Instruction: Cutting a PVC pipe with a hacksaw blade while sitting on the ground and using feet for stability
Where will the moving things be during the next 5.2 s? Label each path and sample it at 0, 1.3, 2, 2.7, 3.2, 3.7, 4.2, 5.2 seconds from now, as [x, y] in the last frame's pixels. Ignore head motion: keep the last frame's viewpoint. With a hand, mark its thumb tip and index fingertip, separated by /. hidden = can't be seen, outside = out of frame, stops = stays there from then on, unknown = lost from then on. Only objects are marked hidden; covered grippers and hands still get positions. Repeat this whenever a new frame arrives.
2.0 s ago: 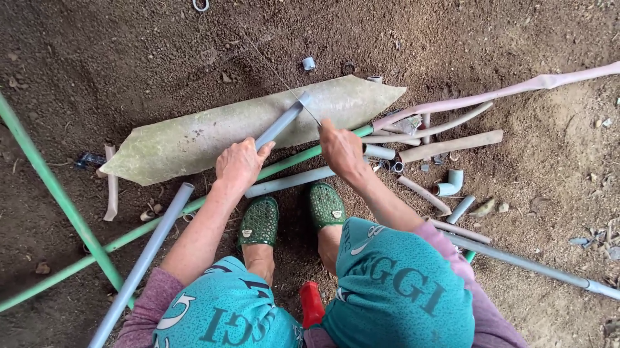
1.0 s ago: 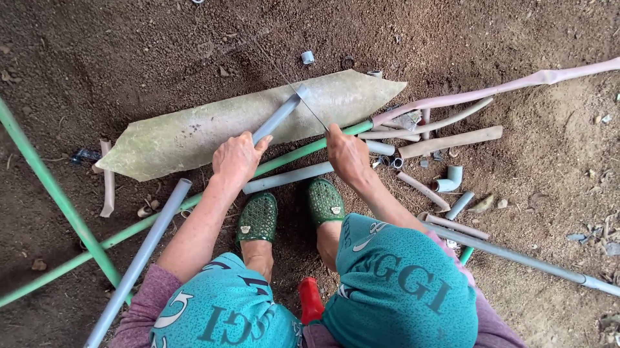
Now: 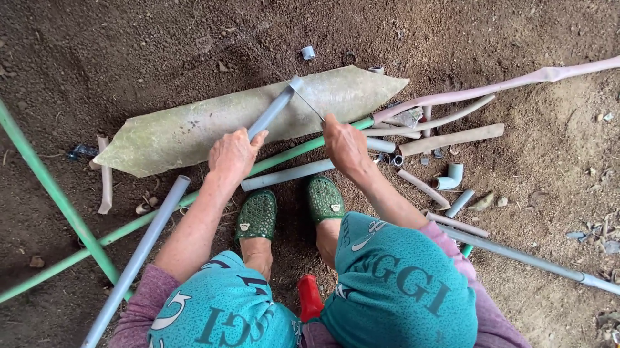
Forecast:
hacksaw blade: [284, 78] [298, 96] [280, 75] [286, 82] [287, 82] stops
left hand: [263, 132]/[250, 147] [271, 142]/[254, 153] stops
right hand: [323, 124]/[327, 132] [339, 146]/[342, 153] [317, 117]/[319, 127] [325, 128]/[327, 136] [327, 128]/[328, 136] stops

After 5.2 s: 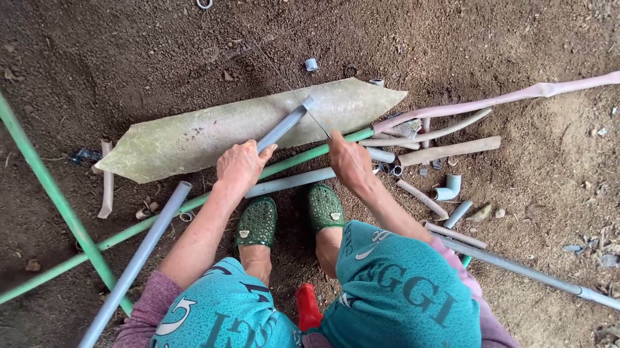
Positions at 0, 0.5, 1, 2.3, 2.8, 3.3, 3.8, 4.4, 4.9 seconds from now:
short gray-blue PVC pipe: [267, 139] [269, 139] [277, 139] [256, 131] [254, 140] [265, 140] [268, 141] [272, 143] [266, 141]
hacksaw blade: [294, 93] [286, 81] [314, 110] [293, 90] [290, 89] [288, 86] [283, 83] [281, 80] [289, 91]
left hand: [274, 146]/[256, 158] [273, 145]/[256, 156] [277, 148]/[260, 155] [244, 145]/[238, 146] [254, 151]/[245, 149] [260, 155]/[247, 155] [266, 156]/[249, 156] [267, 157]/[251, 159] [265, 154]/[252, 161]
right hand: [331, 139]/[332, 145] [326, 130]/[325, 136] [344, 153]/[349, 154] [336, 138]/[342, 141] [328, 141]/[331, 145] [329, 135]/[332, 138] [322, 133]/[325, 137] [319, 128]/[321, 134] [329, 139]/[332, 147]

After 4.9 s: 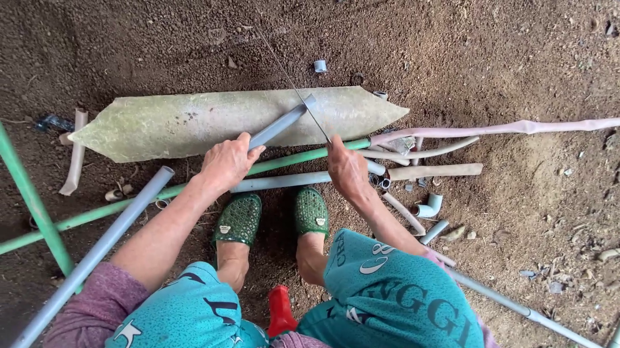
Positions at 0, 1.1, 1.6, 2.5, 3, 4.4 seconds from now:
right hand: [328, 142]/[330, 151] [333, 153]/[333, 157] [335, 155]/[334, 162] [323, 140]/[322, 145] [322, 140]/[319, 144] [326, 147]/[325, 152]

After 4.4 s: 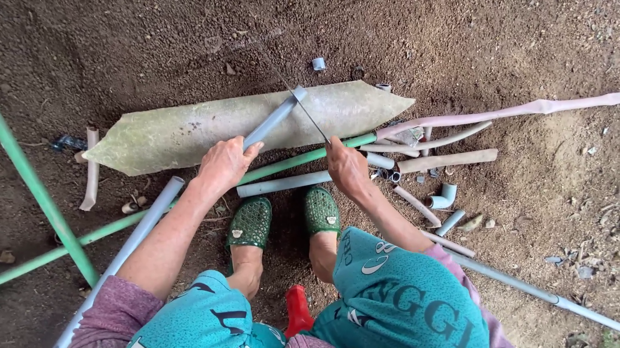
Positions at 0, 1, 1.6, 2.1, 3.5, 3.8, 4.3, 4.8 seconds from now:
short gray-blue PVC pipe: [261, 131] [262, 132] [266, 137] [269, 141] [252, 118] [260, 103] [269, 91] [269, 91]
hacksaw blade: [292, 92] [293, 91] [294, 94] [289, 90] [286, 63] [298, 46] [312, 40] [313, 40]
left hand: [259, 146]/[246, 153] [258, 145]/[246, 154] [262, 151]/[249, 157] [268, 156]/[254, 158] [247, 115]/[255, 103] [241, 103]/[250, 93] [177, 142]/[173, 134] outside
right hand: [331, 148]/[330, 152] [328, 145]/[331, 151] [331, 145]/[332, 153] [325, 141]/[326, 146] [311, 122]/[309, 128] [316, 117]/[314, 120] [326, 110]/[320, 110] [325, 107]/[326, 110]

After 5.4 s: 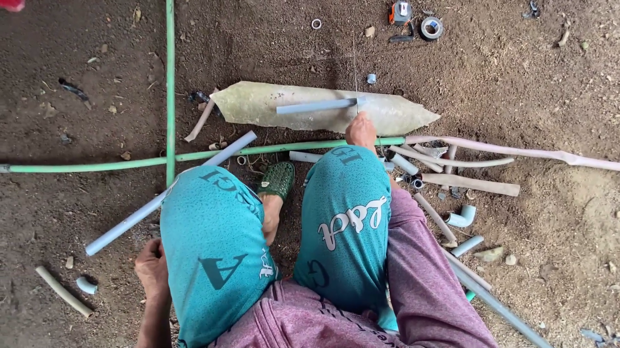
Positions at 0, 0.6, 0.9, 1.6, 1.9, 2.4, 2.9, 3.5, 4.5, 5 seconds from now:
left hand: [165, 244]/[168, 244] [253, 173]/[249, 161] [282, 115]/[280, 104] [265, 72]/[258, 69] [327, 48]/[323, 55] [338, 93]/[336, 94] [339, 102]/[338, 99] [338, 99]/[336, 97] [339, 100]/[338, 100] [346, 96]/[344, 97]

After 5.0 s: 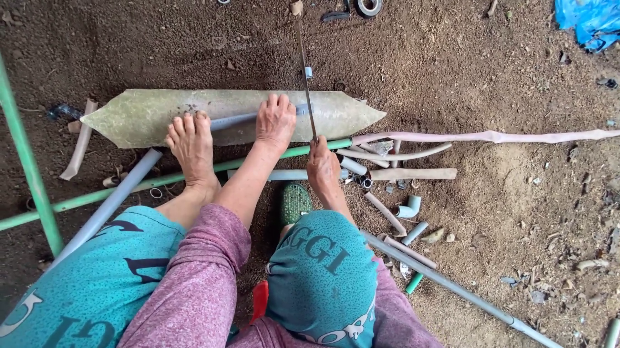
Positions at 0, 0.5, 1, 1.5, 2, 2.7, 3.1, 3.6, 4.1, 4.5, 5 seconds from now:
short gray-blue PVC pipe: [255, 117] [256, 116] [250, 110] [254, 116] [253, 116] [254, 118] [258, 117] [260, 117] [261, 120] [262, 116] [265, 111]
hacksaw blade: [306, 84] [299, 81] [297, 78] [294, 77] [292, 78] [305, 84] [301, 89] [302, 86] [298, 84] [301, 81] [306, 82]
right hand: [315, 140]/[313, 144] [309, 136]/[307, 139] [304, 135]/[304, 140] [304, 134]/[302, 135] [303, 134]/[302, 136] [309, 132]/[309, 138] [308, 135]/[309, 142] [309, 134]/[309, 141] [309, 136]/[307, 142] [311, 127]/[313, 137] [316, 130]/[314, 138]

